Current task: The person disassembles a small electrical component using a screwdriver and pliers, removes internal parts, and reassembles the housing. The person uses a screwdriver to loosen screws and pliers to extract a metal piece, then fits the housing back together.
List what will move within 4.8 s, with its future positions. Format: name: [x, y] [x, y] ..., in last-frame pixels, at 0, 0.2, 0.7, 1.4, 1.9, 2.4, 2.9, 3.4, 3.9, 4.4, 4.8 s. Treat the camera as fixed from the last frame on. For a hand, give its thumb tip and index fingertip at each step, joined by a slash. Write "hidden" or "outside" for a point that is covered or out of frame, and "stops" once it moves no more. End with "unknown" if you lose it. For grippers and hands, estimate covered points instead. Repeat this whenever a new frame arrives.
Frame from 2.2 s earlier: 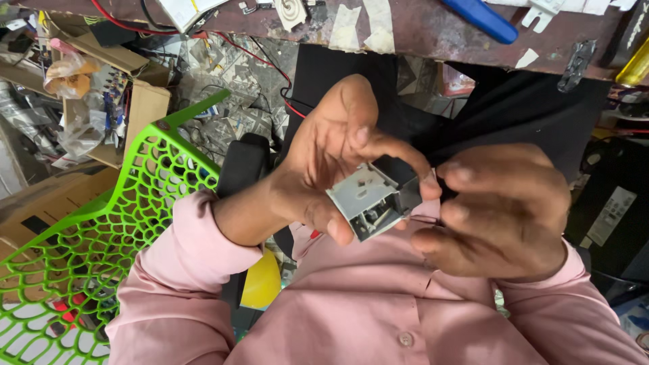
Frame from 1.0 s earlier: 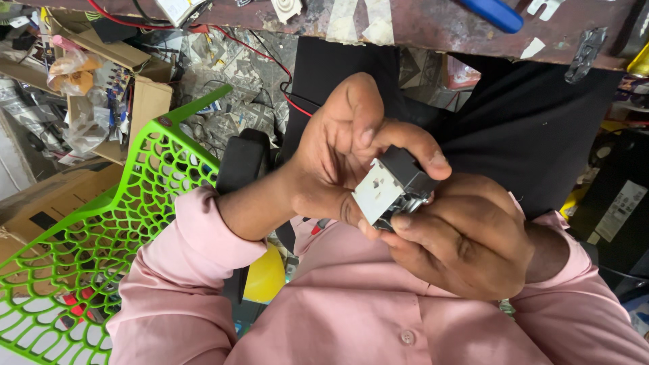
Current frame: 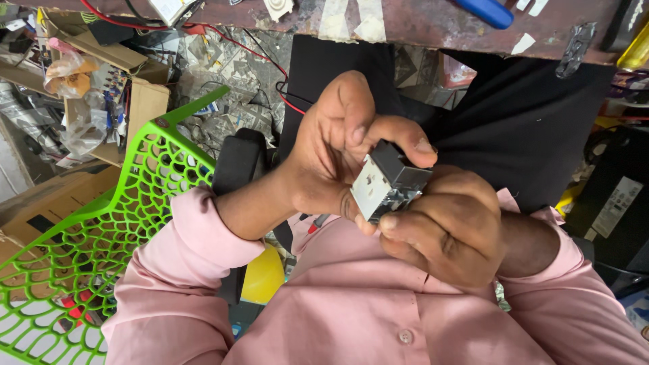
small metal and black plastic switch component: [389, 182] [388, 181] [381, 202] [363, 129] [366, 113] [381, 120] [382, 115] [365, 99] [367, 92] [372, 98] [366, 104]
yellow-handled screwdriver: [639, 47] [639, 47] [639, 47] [639, 47] [639, 47] [639, 47] [639, 47] [639, 47] [523, 106] [439, 149] [433, 150]
left hand: [367, 221]/[359, 128] [366, 220]/[358, 127] [366, 236]/[354, 151] [322, 132]/[355, 92] [322, 73]/[361, 88] [347, 70]/[392, 106] [346, 68]/[393, 89] [344, 52]/[382, 88] [339, 38]/[388, 93] [354, 49]/[384, 85] [343, 53]/[375, 103]
right hand: [374, 219]/[390, 214] [376, 212]/[388, 211] [378, 236]/[403, 225] [515, 119]/[573, 71] [437, 105]/[462, 86] [369, 173]/[411, 133] [406, 177]/[441, 120] unknown

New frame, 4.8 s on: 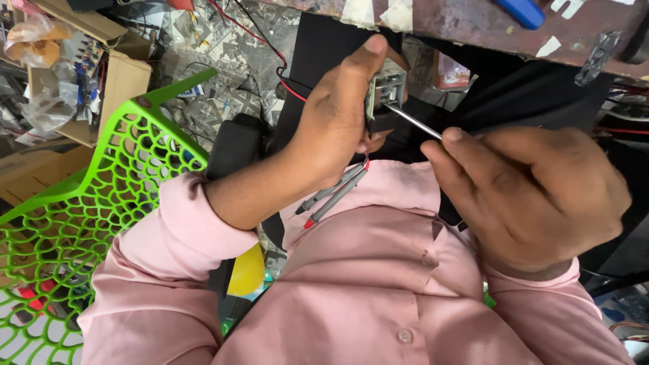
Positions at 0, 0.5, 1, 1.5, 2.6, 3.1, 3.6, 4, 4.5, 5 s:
yellow-handled screwdriver: [461, 150] [463, 153] [460, 160] [462, 154] [462, 148] [455, 159] [449, 165] [450, 167] [449, 165] [449, 155]
left hand: [369, 39]/[394, 97] [353, 35]/[383, 82] [372, 50]/[388, 92] [367, 41]/[392, 90] [367, 45]/[394, 89] [368, 53]/[390, 94] [365, 49]/[387, 93] [364, 47]/[386, 95] [364, 42]/[388, 90] [368, 44]/[391, 89]
right hand: [436, 145]/[457, 131] [418, 142]/[433, 127] [423, 145]/[442, 130] [424, 143]/[446, 126] [442, 140]/[464, 125] [427, 148]/[445, 138] [423, 149]/[439, 145] [424, 153]/[440, 146] [427, 149]/[443, 146] [432, 143]/[447, 143]

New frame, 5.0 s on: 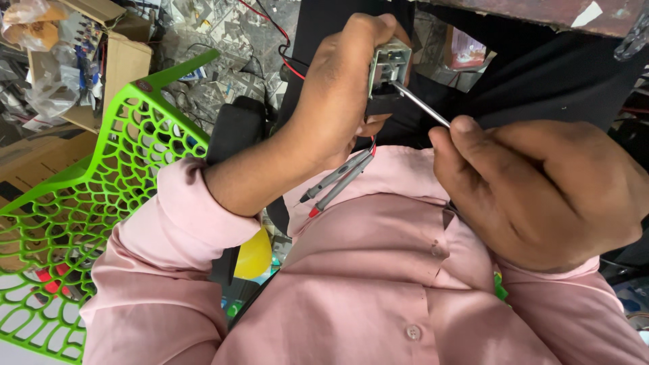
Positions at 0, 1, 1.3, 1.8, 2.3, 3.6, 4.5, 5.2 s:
small metal and black plastic switch component: [387, 78] [387, 92] [381, 101] [370, 109] [383, 65] [384, 75] [381, 72] [380, 70]
yellow-handled screwdriver: [471, 142] [469, 161] [479, 179] [516, 171] [533, 111] [467, 141] [456, 141] [459, 139]
left hand: [378, 16]/[403, 68] [390, 31]/[397, 93] [398, 39]/[391, 111] [394, 48]/[378, 126] [370, 4]/[399, 70] [376, 18]/[394, 74] [372, 7]/[390, 74] [373, 9]/[389, 76]
right hand: [448, 128]/[466, 127] [452, 141]/[467, 141] [454, 156]/[464, 147] [479, 161]/[515, 145] [510, 123]/[549, 104] [437, 153]/[447, 148] [432, 143]/[450, 146] [438, 140]/[452, 144]

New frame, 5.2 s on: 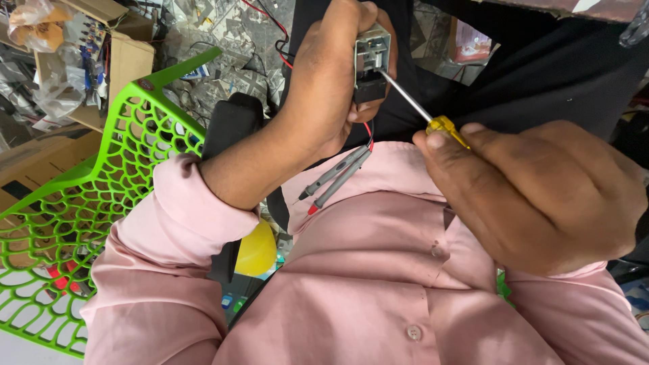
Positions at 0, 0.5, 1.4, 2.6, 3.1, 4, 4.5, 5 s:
small metal and black plastic switch component: [371, 65] [373, 67] [368, 57] [375, 59] [403, 84] [409, 96] [412, 100] [411, 101]
yellow-handled screwdriver: [449, 134] [446, 135] [455, 105] [490, 119] [529, 49] [469, 92] [482, 108] [484, 98]
left hand: [362, 2]/[380, 71] [362, 7]/[382, 73] outside/[379, 64] outside/[385, 69] [393, 20]/[420, 72] [390, 40]/[420, 74] [400, 62]/[409, 66] [405, 31]/[424, 73]
right hand: [428, 135]/[441, 139] [425, 137]/[430, 138] [447, 118]/[470, 107] [474, 131]/[529, 125] [420, 85]/[474, 32] [423, 76]/[432, 62] [420, 87]/[437, 69] [420, 81]/[434, 58]

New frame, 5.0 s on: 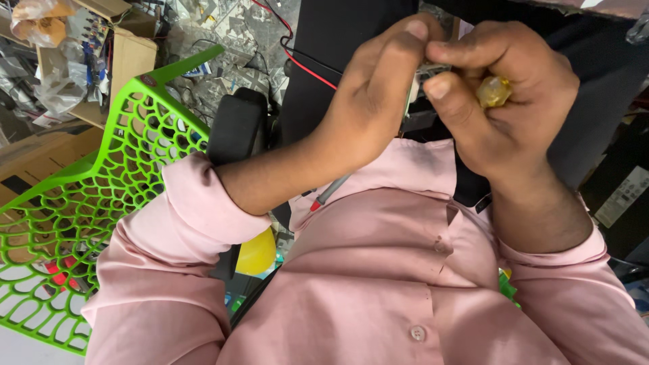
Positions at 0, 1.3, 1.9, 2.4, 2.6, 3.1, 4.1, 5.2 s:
small metal and black plastic switch component: [421, 93] [426, 96] [415, 89] [418, 87] [417, 85] [416, 86] [450, 79] [432, 80]
yellow-handled screwdriver: [494, 91] [525, 96] [568, 101] [461, 152] [447, 143] [446, 142] [607, 83] outside
left hand: [417, 21]/[434, 65] [415, 40]/[431, 65] [404, 13]/[426, 57] [402, 26]/[421, 62] [405, 26]/[421, 65] [412, 22]/[424, 63] [466, 116]/[436, 30] [446, 80]/[453, 10]
right hand: [430, 74]/[444, 50] [473, 117]/[459, 54] [477, 129]/[510, 86] [404, 143]/[430, 105] [411, 130]/[433, 110] [402, 134]/[428, 111] [639, 87]/[577, 57] [640, 229]/[594, 159]

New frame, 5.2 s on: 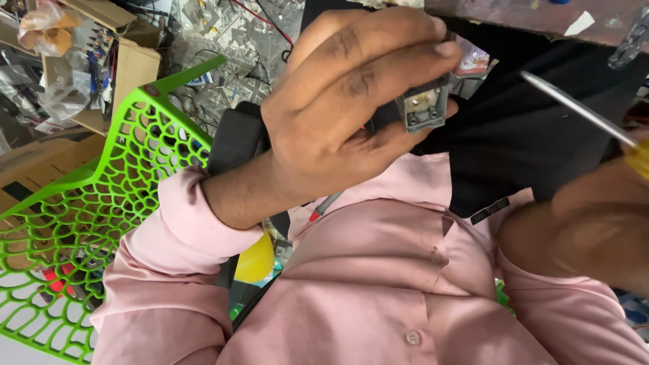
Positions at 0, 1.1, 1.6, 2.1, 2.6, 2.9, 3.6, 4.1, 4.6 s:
small metal and black plastic switch component: [424, 103] [427, 126] [427, 128] [424, 129] [426, 121] [428, 125] [421, 111] stops
yellow-handled screwdriver: [637, 154] [496, 229] [501, 227] [502, 219] [494, 209] [506, 219] [500, 206] outside outside
left hand: [438, 102]/[442, 43] [441, 115]/[453, 72] [451, 120]/[454, 72] [448, 118]/[450, 73] [445, 114]/[451, 65] [450, 114]/[449, 67] [444, 113]/[438, 59] [444, 110]/[446, 64] [447, 111]/[450, 64]
right hand: [622, 245]/[579, 177] [466, 281]/[549, 312] [461, 262]/[561, 326] [466, 259]/[563, 328] [476, 262]/[542, 291] [488, 271]/[567, 311] [463, 248]/[533, 269] outside unknown

